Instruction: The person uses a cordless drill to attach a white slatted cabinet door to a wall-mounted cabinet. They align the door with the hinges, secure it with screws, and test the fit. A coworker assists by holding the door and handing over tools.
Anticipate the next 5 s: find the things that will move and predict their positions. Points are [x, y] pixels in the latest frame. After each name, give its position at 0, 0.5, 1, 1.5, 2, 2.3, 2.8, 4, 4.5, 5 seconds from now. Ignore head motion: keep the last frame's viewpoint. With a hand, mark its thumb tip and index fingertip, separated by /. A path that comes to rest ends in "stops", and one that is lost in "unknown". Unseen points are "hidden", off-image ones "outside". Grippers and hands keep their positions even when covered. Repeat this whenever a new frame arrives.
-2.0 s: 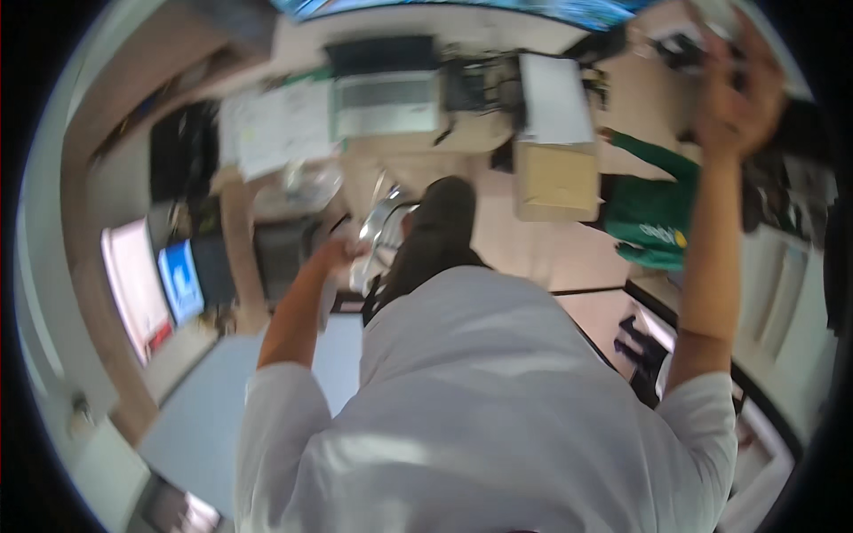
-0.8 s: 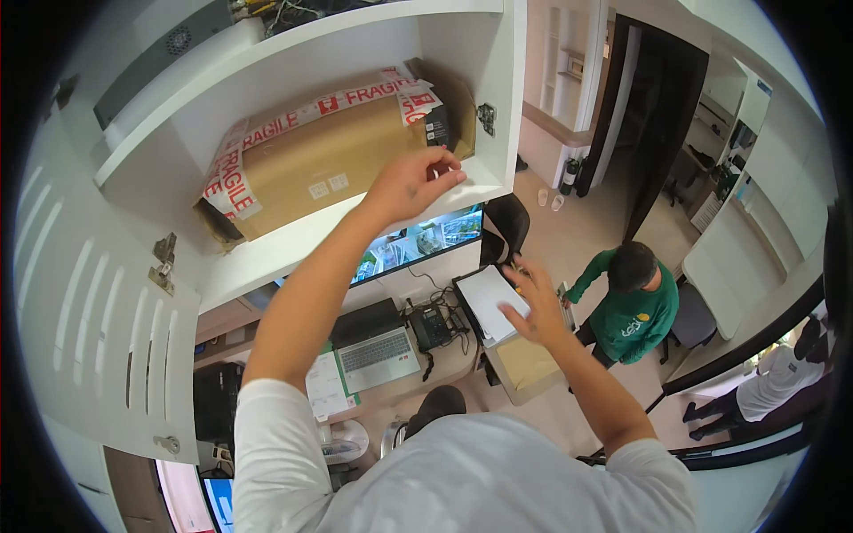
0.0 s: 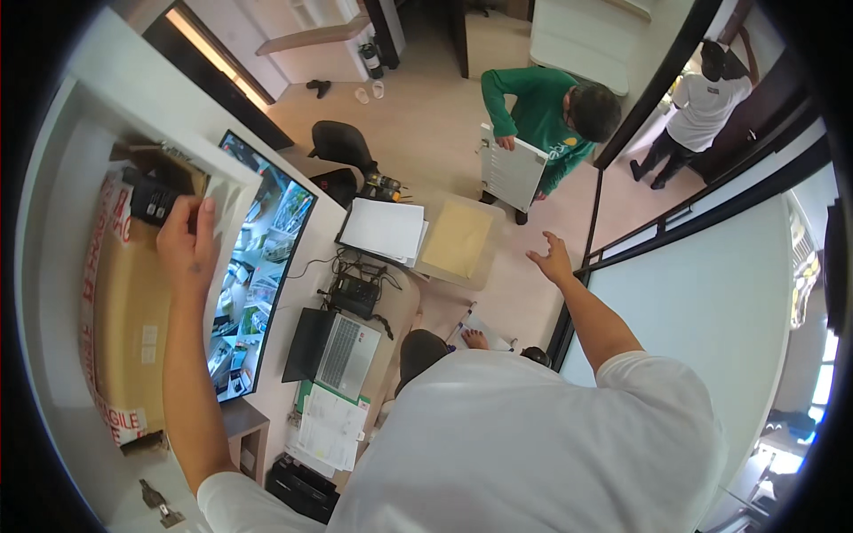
white slatted cabinet door: [512, 171] [512, 171] [512, 171] [512, 171] [512, 171] [512, 171] [512, 171] [535, 140] [499, 142] [530, 115]
left hand: [206, 200]/[202, 207] [197, 198]/[193, 206] [190, 198]/[190, 204] [190, 200]/[190, 206] [192, 200]/[192, 206] [192, 200]/[193, 208] [192, 202]/[194, 209] [194, 214]/[195, 223] [207, 209]/[201, 216] [270, 200]/[245, 187]
right hand: [529, 253]/[545, 232] [553, 256]/[573, 243] [549, 285]/[565, 272] [546, 286]/[561, 273] [546, 276]/[563, 260] [546, 270]/[565, 251] [555, 242]/[559, 243] [566, 180]/[584, 162] [519, 177]/[526, 172] [564, 156]/[568, 148]

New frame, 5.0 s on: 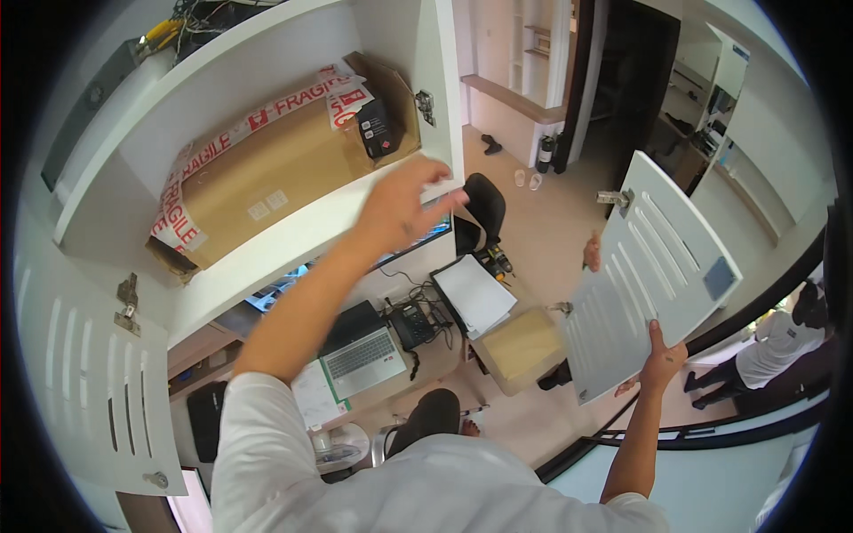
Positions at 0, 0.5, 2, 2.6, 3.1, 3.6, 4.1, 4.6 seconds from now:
white slatted cabinet door: [646, 277] [730, 221] [611, 16] [606, 30] [591, 30] [597, 16] [603, 14] [600, 7]
left hand: [459, 205]/[444, 181] [583, 226]/[574, 204] unknown
right hand: [654, 320]/[660, 316] [793, 340]/[793, 294] [726, 106]/[735, 68] [701, 51]/[703, 32] [652, 36]/[671, 23] [622, 57]/[695, 37] [634, 50]/[701, 31] outside

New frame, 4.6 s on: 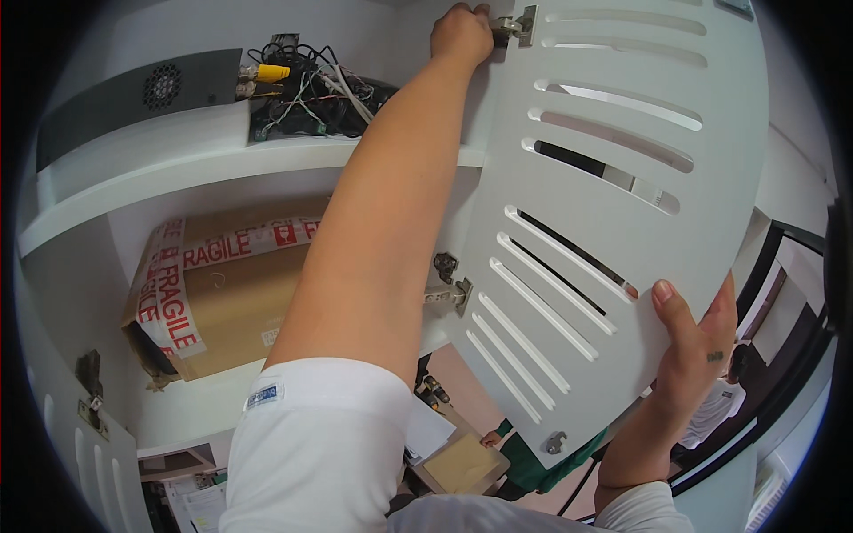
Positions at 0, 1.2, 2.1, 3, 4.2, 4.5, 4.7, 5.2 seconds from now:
white slatted cabinet door: [610, 216] [582, 217] [530, 186] [429, 196] [571, 80] [567, 67] [572, 63] [563, 36]
left hand: [477, 10]/[469, 16] [514, 3]/outside [520, 6]/[505, 14] [332, 20]/[405, 30] [591, 248]/[518, 26] [619, 269]/[536, 34] [622, 280]/[549, 53] [567, 230]/[474, 27]
right hand: [668, 284]/[686, 242] [560, 350]/[635, 217] [486, 307]/[629, 148] [390, 294]/[477, 90] [497, 166]/[545, 102] [494, 151]/[541, 101] [495, 138]/[540, 97] [468, 105]/[517, 81]

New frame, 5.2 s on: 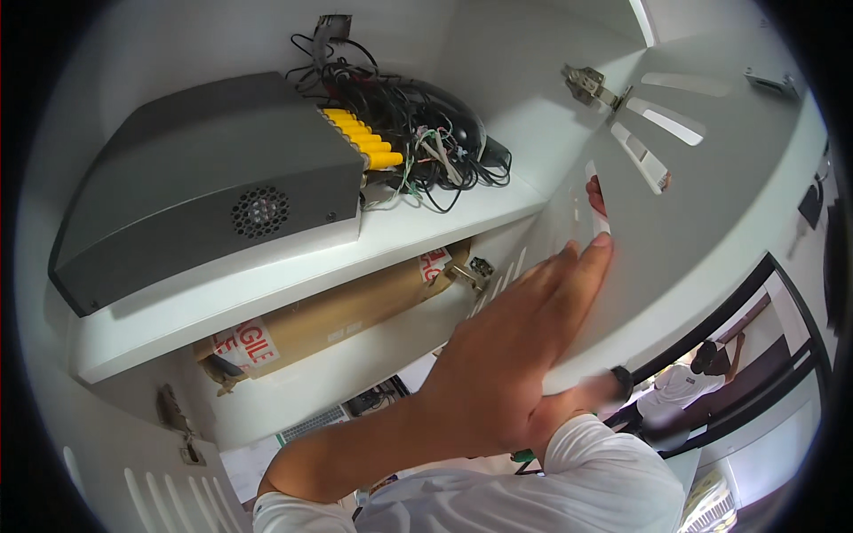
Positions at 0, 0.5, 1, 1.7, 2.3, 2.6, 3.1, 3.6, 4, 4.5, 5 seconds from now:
white slatted cabinet door: [646, 227] [484, 173] [484, 165] [509, 143] [690, 295] [677, 353] [653, 395] [640, 407] [632, 407] [609, 432] [577, 436]
left hand: [589, 380]/[596, 235] [474, 295]/[466, 237] [431, 258]/[389, 210] [444, 223]/[405, 169] [616, 417]/[670, 332] [682, 431]/[732, 371] [565, 367]/[556, 300] [552, 364]/[525, 389] [527, 382]/[512, 394] [496, 420]/[475, 427] [478, 429]/[454, 432]
right hand: [558, 255]/[589, 185] [503, 232]/[549, 171] [469, 219]/[517, 168] [468, 196]/[513, 158] [595, 299]/[593, 225] [610, 328]/[593, 273] [609, 364]/[586, 336] [615, 381]/[592, 360] [630, 394]/[607, 376] [630, 431]/[609, 417] [592, 457]/[568, 444]

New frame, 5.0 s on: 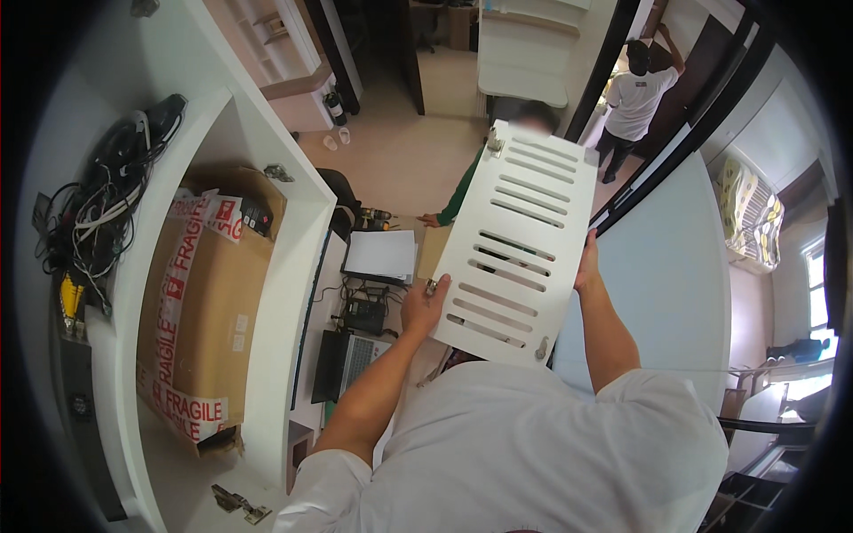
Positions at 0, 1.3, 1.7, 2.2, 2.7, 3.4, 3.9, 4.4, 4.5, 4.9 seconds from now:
white slatted cabinet door: [517, 243] [465, 284] [485, 265] [481, 246] [464, 245] [401, 238] stops
left hand: [447, 279]/[435, 294] [448, 270]/[435, 295] [432, 263]/[402, 263] [367, 229]/[358, 214] [325, 265]/[306, 248] [317, 259]/[306, 253] [306, 262]/[297, 252] [303, 263]/[293, 253] stops
right hand: [588, 224]/[555, 224] [551, 261]/[535, 261] [550, 261]/[540, 259] [536, 251]/[532, 250] [493, 210]/[511, 198] [423, 234]/[426, 226] [451, 269]/[453, 262] [437, 296]/[435, 282] [435, 298]/[432, 282] [402, 228]/[411, 220]

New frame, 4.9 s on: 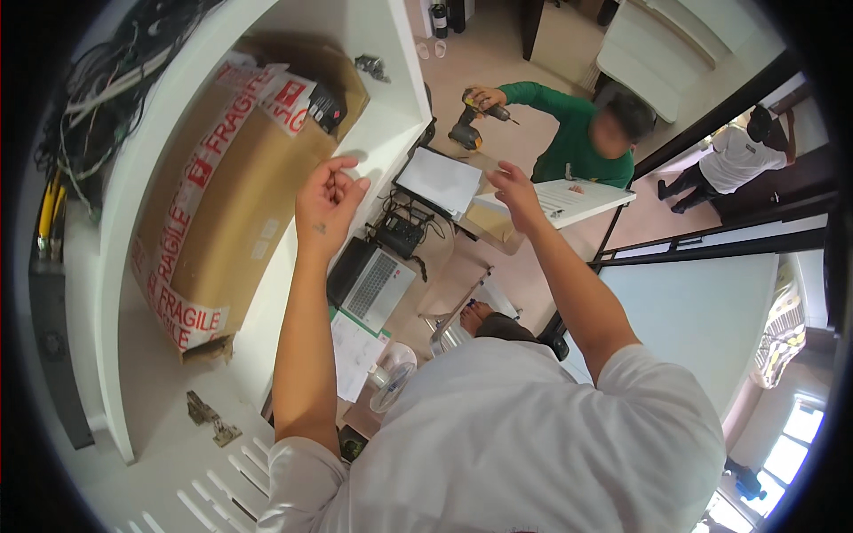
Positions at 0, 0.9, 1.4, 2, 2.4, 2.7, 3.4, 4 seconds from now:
black and yellow cordless drill: [476, 116] [519, 148] [478, 213] [351, 206] [360, 181] [359, 176] [353, 175] [350, 176]
left hand: [365, 183]/[355, 164] [377, 186]/[365, 168] [506, 225]/[487, 204] [333, 183]/[351, 166] [334, 160]/[347, 148] stops
right hand: [485, 175]/[494, 168] [489, 172]/[499, 167] [458, 265]/[462, 235] [402, 157]/[405, 129] [374, 90]/[369, 75] [374, 87]/[369, 72] [379, 92]/[375, 75] [387, 108]/[380, 79]

